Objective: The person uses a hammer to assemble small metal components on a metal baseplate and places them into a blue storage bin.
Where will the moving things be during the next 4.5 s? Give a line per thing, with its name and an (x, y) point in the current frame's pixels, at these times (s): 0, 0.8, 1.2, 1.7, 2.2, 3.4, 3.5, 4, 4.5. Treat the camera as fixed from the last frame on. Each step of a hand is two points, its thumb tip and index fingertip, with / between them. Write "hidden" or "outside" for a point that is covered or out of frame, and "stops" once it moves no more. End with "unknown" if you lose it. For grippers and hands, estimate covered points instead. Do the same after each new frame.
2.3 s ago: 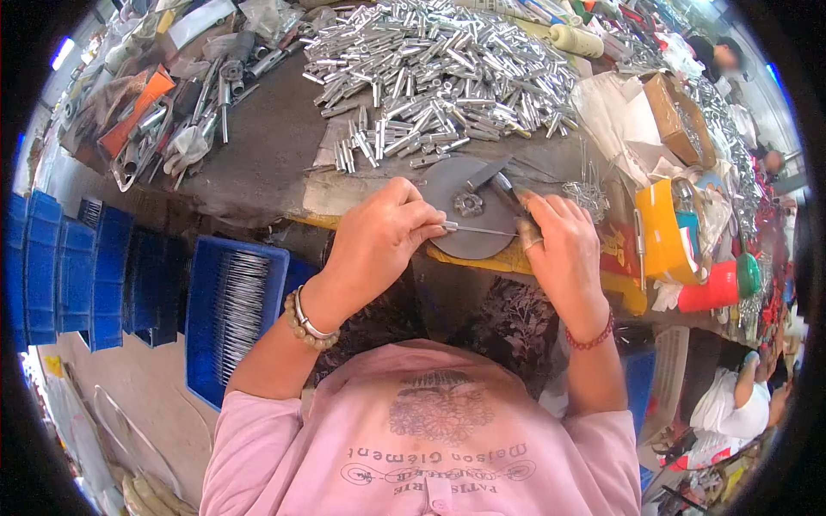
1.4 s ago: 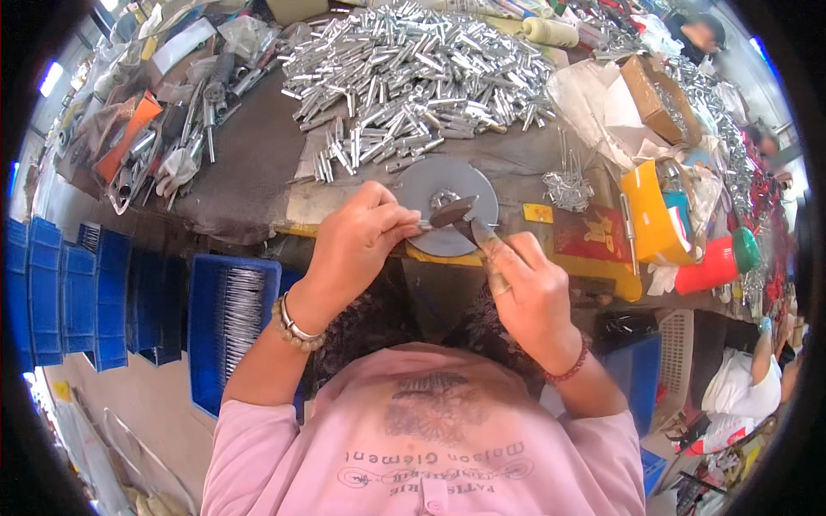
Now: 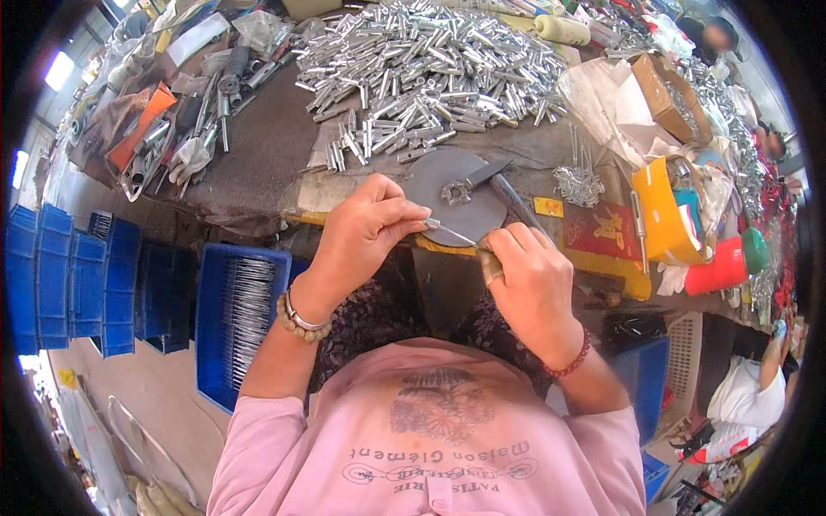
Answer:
metal tube with attached pin: (439, 227) (403, 241) (253, 314) (250, 316) hidden hidden hidden hidden hidden
small silver metal tube: hidden hidden hidden hidden hidden (415, 215) (418, 214) (430, 226) (439, 211)
thin metal pin: hidden hidden hidden hidden hidden hidden (572, 142) (457, 229) (467, 217)
left hand: (414, 230)/(423, 213) (404, 252)/(380, 209) (261, 315)/(247, 310) (250, 313)/(242, 315) (223, 217)/(215, 207) (419, 236)/(415, 201) (417, 230)/(413, 207) (427, 234)/(422, 222) (427, 222)/(424, 208)
right hand: (491, 261)/(491, 250) (432, 307)/(424, 281) (502, 240)/(495, 217) (513, 241)/(510, 216) (478, 258)/(473, 245) (587, 152)/(592, 140) (584, 157)/(586, 145) (482, 249)/(479, 232) (497, 234)/(495, 229)

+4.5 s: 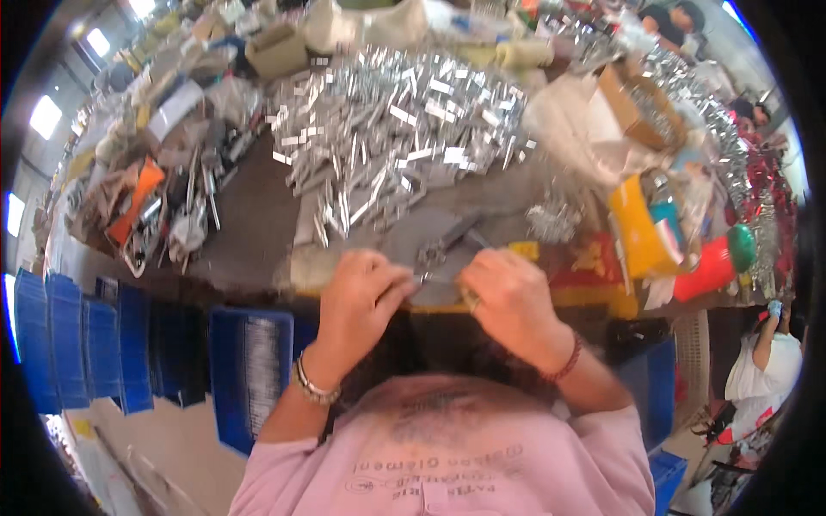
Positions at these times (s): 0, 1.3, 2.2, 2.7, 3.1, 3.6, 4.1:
dark-handled hammer: (475, 239) (475, 239) (475, 239) (475, 239) (475, 239) (488, 272) (477, 275)
right hand: (473, 291)/(469, 288) (456, 289)/(453, 288) (479, 270)/(473, 258) (430, 277)/(414, 251) (433, 293)/(410, 269) (507, 295)/(491, 256) (487, 305)/(470, 285)

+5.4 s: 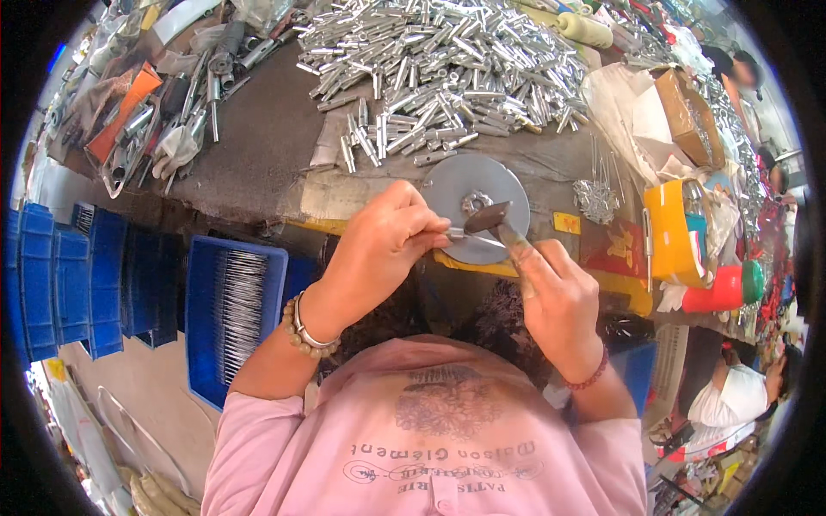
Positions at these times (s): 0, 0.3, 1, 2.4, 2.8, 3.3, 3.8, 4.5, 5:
dark-handled hammer: (506, 235) (519, 213) (543, 194) (574, 167) (539, 176) (522, 196) (531, 199) stops
small silver metal tube: (453, 232) (453, 231) (474, 173) (462, 173) (464, 178) (452, 235) (449, 236) (286, 247) (231, 329)
thin metal pin: (485, 240) (490, 239) hidden (501, 172) (504, 188) (495, 255) (462, 285) (315, 287) (249, 339)
left hand: (438, 243)/(443, 226) (435, 243)/(447, 223) (458, 179)/(464, 167) (449, 181)/(446, 169) (452, 187)/(445, 177) (435, 238)/(440, 222) (427, 256)/(421, 215) (294, 263)/(270, 240) (235, 330)/(220, 331)
right hand: (528, 277)/(514, 244) (531, 243)/(524, 202) (556, 232)/(561, 184) (577, 223)/(583, 162) (547, 220)/(550, 165) (542, 238)/(542, 216) (466, 316)/(461, 306) (527, 244)/(524, 222) (532, 235)/(531, 214)

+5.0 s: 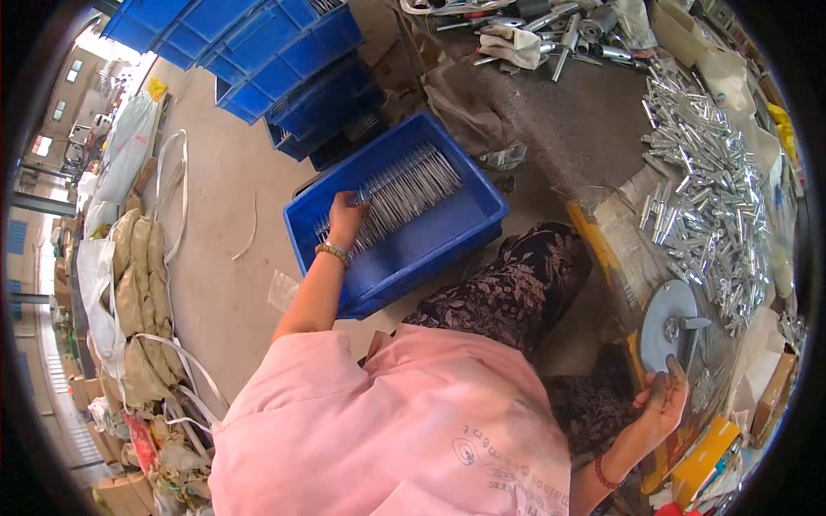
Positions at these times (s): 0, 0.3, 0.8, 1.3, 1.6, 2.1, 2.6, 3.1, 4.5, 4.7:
small silver metal tube: hidden hidden hidden (654, 224) (654, 261) (647, 322) stops
thin metal pin: hidden hidden hidden hidden hidden (717, 378) (655, 348) (657, 343) (655, 355) (656, 357)
left hand: (365, 204)/(350, 193) (369, 193)/(355, 184) (602, 192)/(611, 154) (648, 237)/(671, 226) (659, 281)/(685, 289) (637, 318)/(649, 310) stops
right hand: (662, 375)/(671, 360) (661, 381)/(669, 367) (643, 377)/(647, 364) (637, 376)/(648, 367) (707, 408)/(714, 398) (717, 381)/(724, 378) (656, 370)/(660, 365) (659, 364)/(660, 363) (688, 388)/(694, 380) (691, 389)/(697, 379)

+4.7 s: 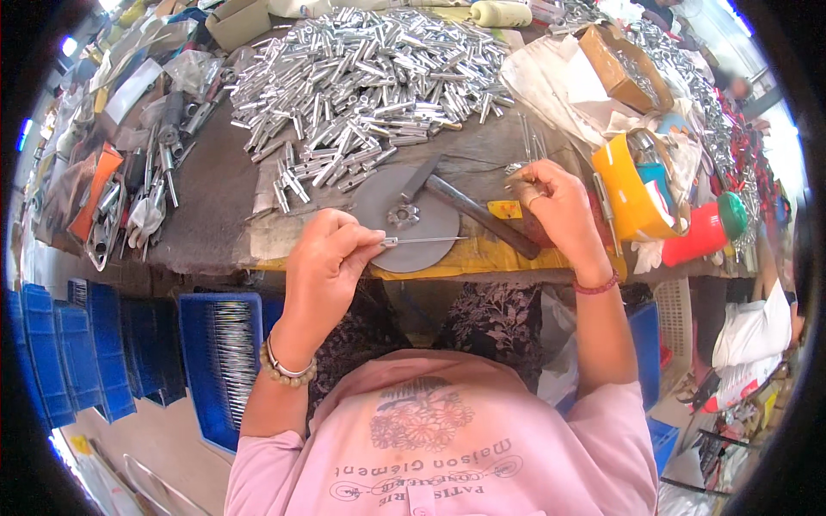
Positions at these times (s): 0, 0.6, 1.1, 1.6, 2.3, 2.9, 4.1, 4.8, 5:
dark-handled hammer: (465, 205) (465, 205) (465, 205) (465, 205) (463, 226) (470, 241) (446, 245) (463, 176) (435, 190)
small silver metal tube: (388, 241) (390, 240) (387, 238) (393, 240) (391, 238) (391, 238) (387, 237) (393, 189) (393, 189)
thin metal pin: (432, 240) (434, 239) (420, 240) (406, 241) (434, 237) (436, 244) hidden (425, 176) (426, 176)
left hand: (375, 249)/(375, 237) (378, 249)/(376, 237) (376, 247)/(375, 240) (380, 246)/(377, 237) (377, 246)/(377, 233) (375, 248)/(377, 234) (373, 247)/(373, 235) (382, 200)/(373, 192) (382, 201)/(375, 191)
right hand: (524, 191)/(517, 180) (477, 199)/(472, 190) (404, 228)/(375, 196) (407, 230)/(386, 199) (479, 252)/(464, 221) (479, 265)/(464, 243) (473, 278)/(444, 243) (493, 225)/(476, 179) (480, 226)/(447, 190)

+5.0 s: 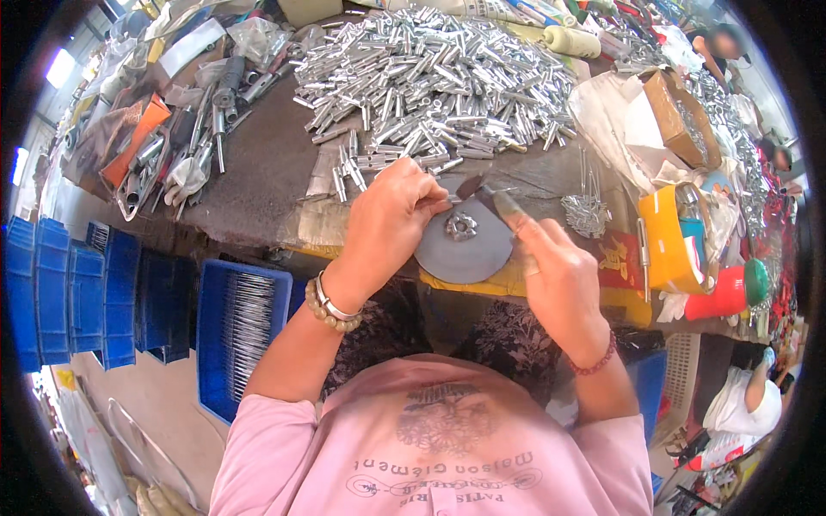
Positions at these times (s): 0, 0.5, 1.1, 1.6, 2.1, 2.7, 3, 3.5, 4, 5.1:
dark-handled hammer: (497, 209) (548, 189) (508, 203) stops
small silver metal tube: (453, 199) (455, 200) (448, 239) (431, 251) (420, 260) (279, 276) (238, 351) hidden hidden hidden
thin metal pin: (486, 192) (489, 194) (488, 240) (459, 276) (438, 306) (313, 308) (256, 360) hidden hidden hidden
left hand: (439, 208)/(434, 197) (438, 208)/(433, 198) (429, 243)/(430, 230) (413, 253)/(422, 237) (400, 271)/(380, 229) (283, 289)/(270, 272) (244, 353)/(235, 351) (240, 344)/(231, 344) (302, 216)/(287, 184) (412, 241)/(421, 226)
right hand: (531, 251)/(508, 211) (555, 253)/(544, 200) (526, 227)/(516, 197) (478, 299)/(491, 287) (443, 337)/(444, 320) (493, 269)/(488, 253) (505, 249)/(501, 234) (509, 256)/(506, 244) (483, 280)/(476, 271) (580, 167)/(589, 161)

